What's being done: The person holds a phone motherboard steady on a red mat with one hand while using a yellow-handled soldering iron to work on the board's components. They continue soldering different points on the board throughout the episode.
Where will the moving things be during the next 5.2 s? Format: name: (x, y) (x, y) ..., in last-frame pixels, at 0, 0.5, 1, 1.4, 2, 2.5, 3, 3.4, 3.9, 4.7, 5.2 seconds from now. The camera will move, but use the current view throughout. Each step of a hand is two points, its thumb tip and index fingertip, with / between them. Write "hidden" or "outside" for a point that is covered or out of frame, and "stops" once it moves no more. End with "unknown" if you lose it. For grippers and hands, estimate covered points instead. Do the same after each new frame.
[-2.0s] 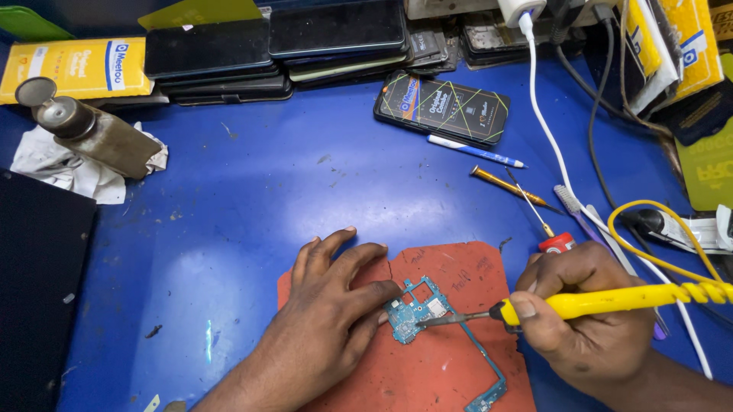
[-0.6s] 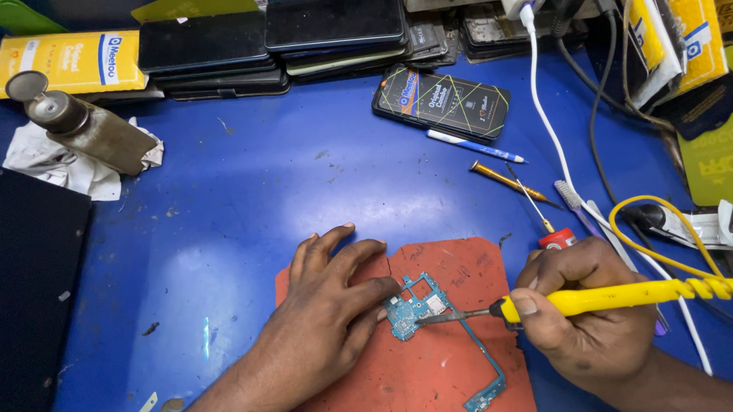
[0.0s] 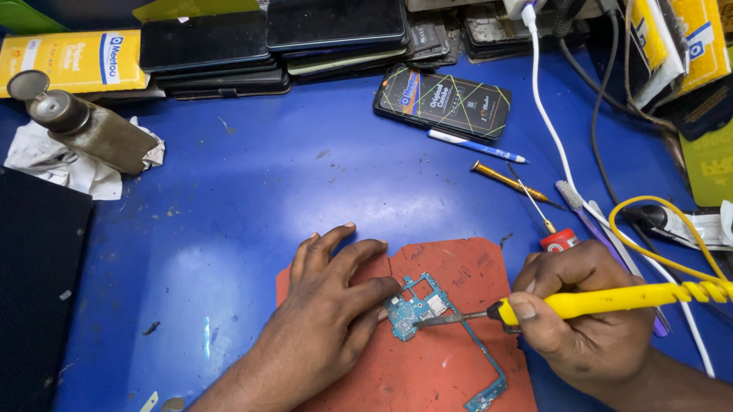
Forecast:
yellow-handled soldering iron: (561, 306) (561, 303) (560, 302) (558, 301) (556, 301) (552, 306) (550, 308) (551, 310) (554, 308) (543, 313) (547, 313)
right hand: (518, 297)/(542, 290) (523, 295)/(547, 288) (522, 293)/(546, 287) (518, 296)/(541, 286) (514, 298)/(537, 289) (511, 303)/(533, 294) (512, 304)/(531, 294) (511, 305)/(531, 295) (513, 305)/(534, 295) (503, 313)/(521, 301) (507, 312)/(526, 300)

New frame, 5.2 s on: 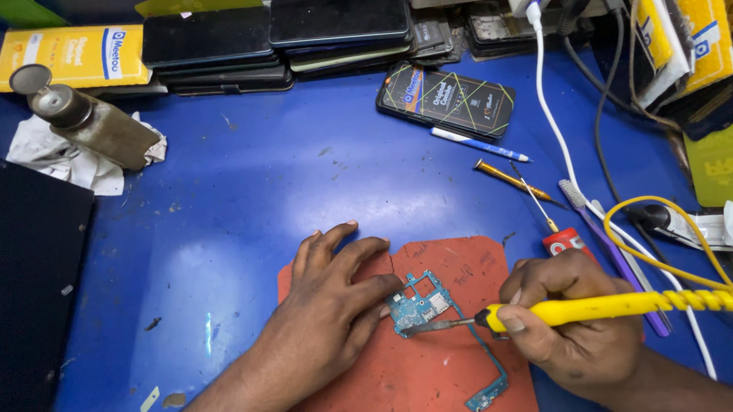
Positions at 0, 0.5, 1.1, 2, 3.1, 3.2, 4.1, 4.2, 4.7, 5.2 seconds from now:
yellow-handled soldering iron: (549, 312) (554, 312) (559, 307) (570, 293) (563, 293) (561, 293) stops
right hand: (508, 310)/(528, 299) (515, 306)/(534, 297) (516, 299)/(539, 292) (531, 283)/(556, 279) (519, 285)/(543, 279) (518, 286)/(541, 279) stops

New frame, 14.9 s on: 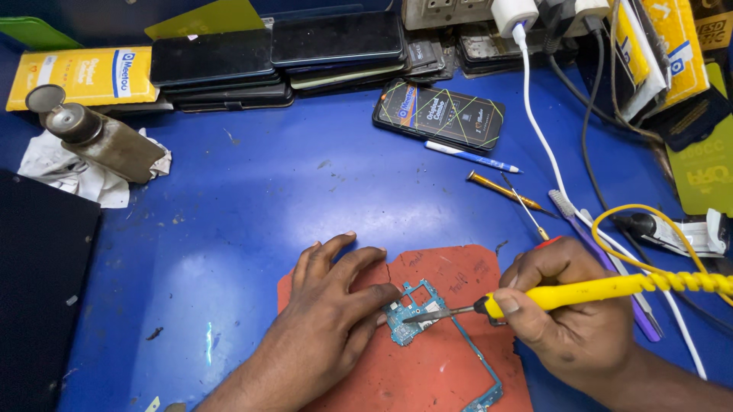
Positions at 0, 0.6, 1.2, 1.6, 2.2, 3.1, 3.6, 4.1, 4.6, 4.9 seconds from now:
yellow-handled soldering iron: (545, 298) (548, 300) (548, 303) (550, 301) (549, 301) (554, 308) stops

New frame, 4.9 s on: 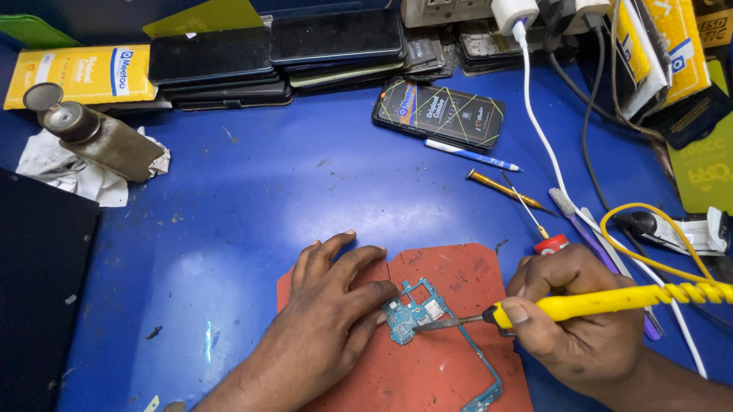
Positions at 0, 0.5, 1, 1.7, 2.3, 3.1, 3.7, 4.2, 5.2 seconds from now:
yellow-handled soldering iron: (555, 308) (555, 310) (552, 312) (547, 316) (546, 317) (542, 318) (543, 316) (544, 315) (548, 309)
right hand: (512, 301)/(533, 296) (515, 302)/(538, 295) (511, 306)/(530, 299) (505, 309)/(525, 302) (506, 311)/(525, 304) (502, 316)/(521, 307) (505, 313)/(524, 303) (504, 312)/(523, 302) (509, 301)/(530, 292)

